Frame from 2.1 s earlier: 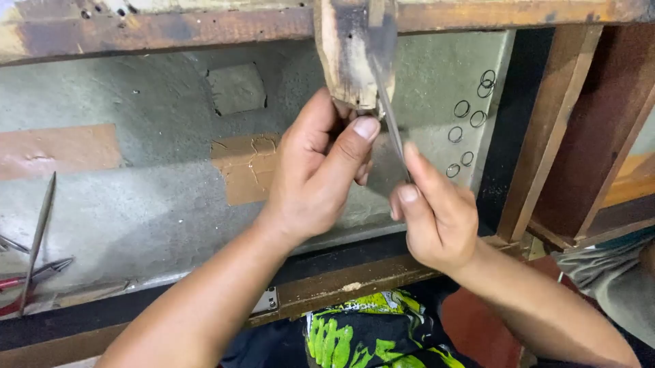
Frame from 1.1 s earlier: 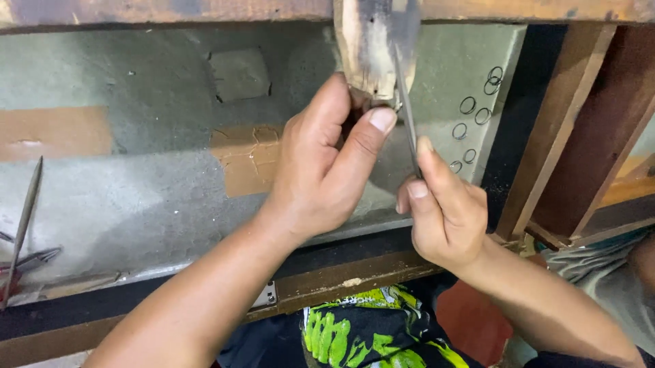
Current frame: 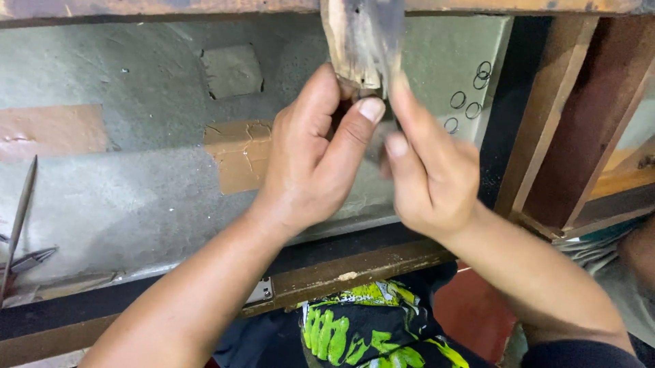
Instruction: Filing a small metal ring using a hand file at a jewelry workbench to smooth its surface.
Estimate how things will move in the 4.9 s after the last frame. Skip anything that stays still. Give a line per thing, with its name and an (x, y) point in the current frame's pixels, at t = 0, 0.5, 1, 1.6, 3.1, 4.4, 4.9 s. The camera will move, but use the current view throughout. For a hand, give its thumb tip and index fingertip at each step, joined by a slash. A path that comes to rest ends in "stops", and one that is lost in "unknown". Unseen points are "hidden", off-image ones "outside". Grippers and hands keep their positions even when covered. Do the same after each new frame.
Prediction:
steel hand file: (383, 63) (384, 63) (413, 126) (401, 143) (455, 44) (542, 74) (532, 112)
small dark metal ring: (377, 94) (378, 96) (378, 101) (369, 99) (409, 146) (425, 169) (425, 176)
left hand: (371, 106)/(359, 113) (376, 105)/(365, 110) (373, 110)/(381, 107) (373, 111)/(359, 132) (408, 156)/(404, 154) (418, 175)/(430, 159) (425, 186)/(431, 159)
right hand: (394, 139)/(401, 89) (396, 137)/(403, 94) (424, 199)/(435, 158) (421, 203)/(427, 171) (428, 136)/(408, 139) (439, 160)/(438, 143) (431, 176)/(437, 168)

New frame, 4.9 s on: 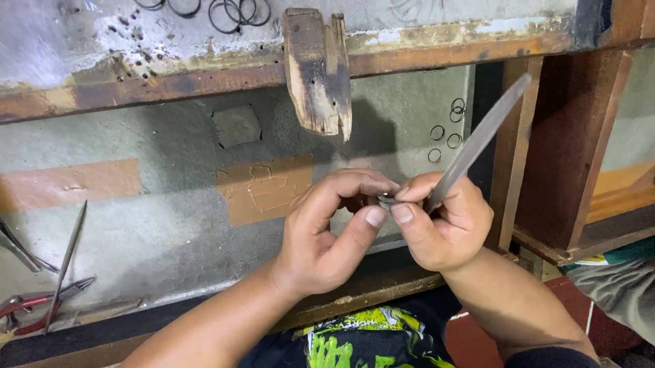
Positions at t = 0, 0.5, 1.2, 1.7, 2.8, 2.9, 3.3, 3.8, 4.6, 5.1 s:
steel hand file: (477, 141) (468, 188) (416, 132) (385, 167) (385, 175) (384, 175) (383, 174) (374, 150) (336, 105) (384, 150)
small dark metal ring: (389, 200) (387, 209) (350, 171) (343, 153) (344, 151) (343, 150) (339, 144) (338, 143) (347, 155) (349, 155)
left hand: (380, 208)/(385, 185) (376, 199)/(389, 191) (352, 169)/(375, 175) (345, 152)/(364, 167) (342, 152)/(355, 168) (342, 151)/(358, 168) (340, 145)/(354, 158) (338, 142)/(348, 161) (333, 150)/(336, 159) (337, 152)/(340, 159)
right hand: (400, 200)/(405, 194) (383, 221)/(395, 211) (406, 191)/(388, 165) (415, 214)/(403, 185) (417, 216)/(405, 189) (416, 216)/(404, 189) (413, 216)/(402, 190) (405, 196)/(403, 175) (377, 172)/(375, 137) (417, 209)/(419, 182)

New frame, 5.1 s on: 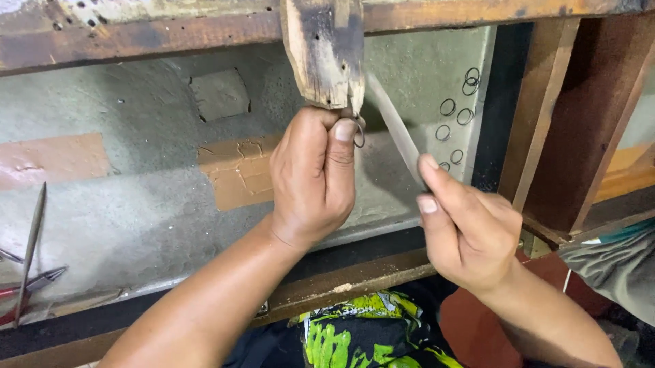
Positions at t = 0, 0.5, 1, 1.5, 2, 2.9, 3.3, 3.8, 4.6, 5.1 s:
steel hand file: (395, 128) (371, 119) (347, 82) (337, 75) (371, 99) (405, 85) (478, 75) (475, 107) (443, 216) (435, 228)
small dark metal ring: (357, 134) (361, 131) (359, 133) (358, 137) (359, 134) (378, 174) (402, 197) (406, 205) (400, 213) (393, 225)
left hand: (345, 130)/(346, 138) (345, 128)/(343, 135) (345, 128)/(347, 139) (344, 128)/(346, 141) (345, 126)/(356, 129) (370, 187)/(370, 161) (400, 218)/(395, 196) (406, 230)/(393, 207) (389, 214)/(399, 190) (385, 219)/(398, 202)
right hand: (428, 194)/(434, 166) (407, 181)/(409, 154) (393, 163)/(393, 129) (387, 156)/(385, 122) (405, 178)/(413, 146) (392, 182)/(399, 164) (416, 177)/(409, 165) (423, 196)/(410, 179) (399, 246)/(406, 222) (392, 255)/(403, 226)

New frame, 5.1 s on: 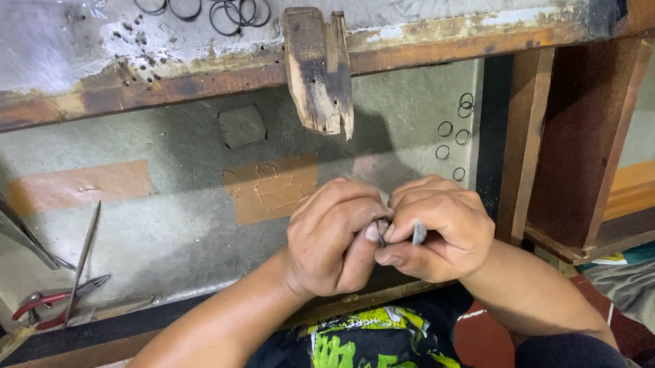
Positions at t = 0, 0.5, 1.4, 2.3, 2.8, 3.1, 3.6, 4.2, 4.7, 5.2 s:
steel hand file: (419, 233) (404, 143) (379, 162) (385, 164) (378, 151) (335, 101) (330, 101) (462, 204) (474, 215) (477, 224)
small dark metal ring: (382, 231) (361, 192) (346, 153) (353, 152) (352, 149) (351, 148) (349, 146) (394, 229) (402, 234) (402, 235)
left hand: (372, 225)/(386, 211) (341, 186)/(370, 182) (348, 156)/(362, 168) (352, 152)/(352, 169) (351, 151)/(353, 168) (348, 146)/(349, 164) (347, 145)/(351, 161) (378, 224)/(397, 206) (391, 233)/(401, 212) (398, 234)/(400, 214)
right hand: (381, 257)/(392, 233) (390, 203)/(381, 188) (412, 199)/(397, 170) (411, 208)/(406, 178) (404, 199)/(399, 166) (380, 169)/(373, 131) (373, 161)/(366, 124) (392, 246)/(407, 231) (398, 251)/(416, 245) (399, 253)/(411, 246)

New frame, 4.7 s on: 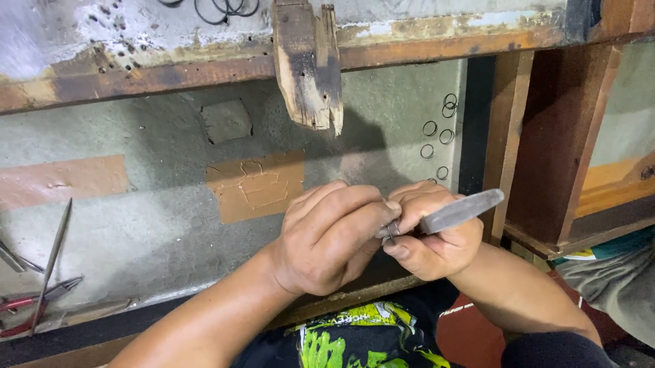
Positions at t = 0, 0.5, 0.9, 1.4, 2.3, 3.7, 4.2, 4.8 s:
steel hand file: (461, 211) (464, 219) (468, 222) (433, 189) (365, 154) (430, 197) (471, 199) (491, 161)
small dark metal ring: (392, 230) (392, 231) (392, 231) (381, 213) (335, 144) (380, 216) (388, 226) (413, 231)
left hand: (381, 229)/(391, 207) (388, 229)/(390, 210) (385, 231)/(392, 207) (375, 208)/(386, 200) (340, 146)/(322, 169) (368, 214)/(377, 197) (379, 224)/(384, 204) (401, 246)/(405, 232)
right hand: (388, 247)/(405, 241) (389, 248)/(400, 242) (387, 252)/(401, 245) (383, 237)/(396, 220) (398, 197)/(388, 162) (383, 237)/(391, 221) (396, 239)/(403, 227) (423, 222)/(411, 209)

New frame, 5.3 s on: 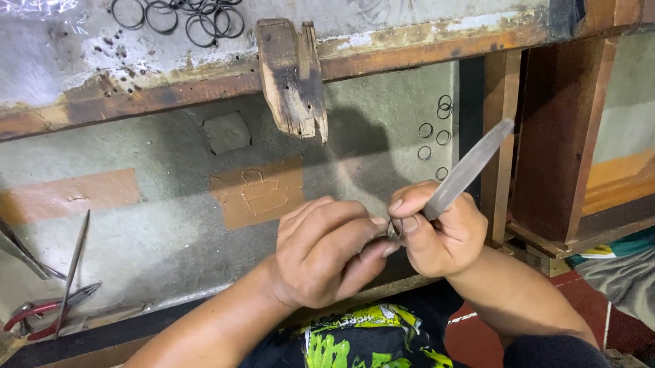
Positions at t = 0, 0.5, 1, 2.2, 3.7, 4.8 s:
steel hand file: (468, 169) (427, 179) (349, 122) (359, 130) (376, 148) (516, 95)
small dark metal ring: (394, 229) (372, 208) (332, 158) (348, 181) (364, 193) hidden
left hand: (388, 248)/(376, 223) (361, 209)/(369, 196) (331, 153)/(340, 153) (340, 176)/(342, 166) (349, 208)/(355, 185) (338, 187)/(339, 167)
right hand: (408, 218)/(397, 210) (385, 211)/(382, 196) (388, 183)/(376, 147) (358, 207)/(370, 175) (373, 188)/(372, 184) (491, 151)/(498, 134)

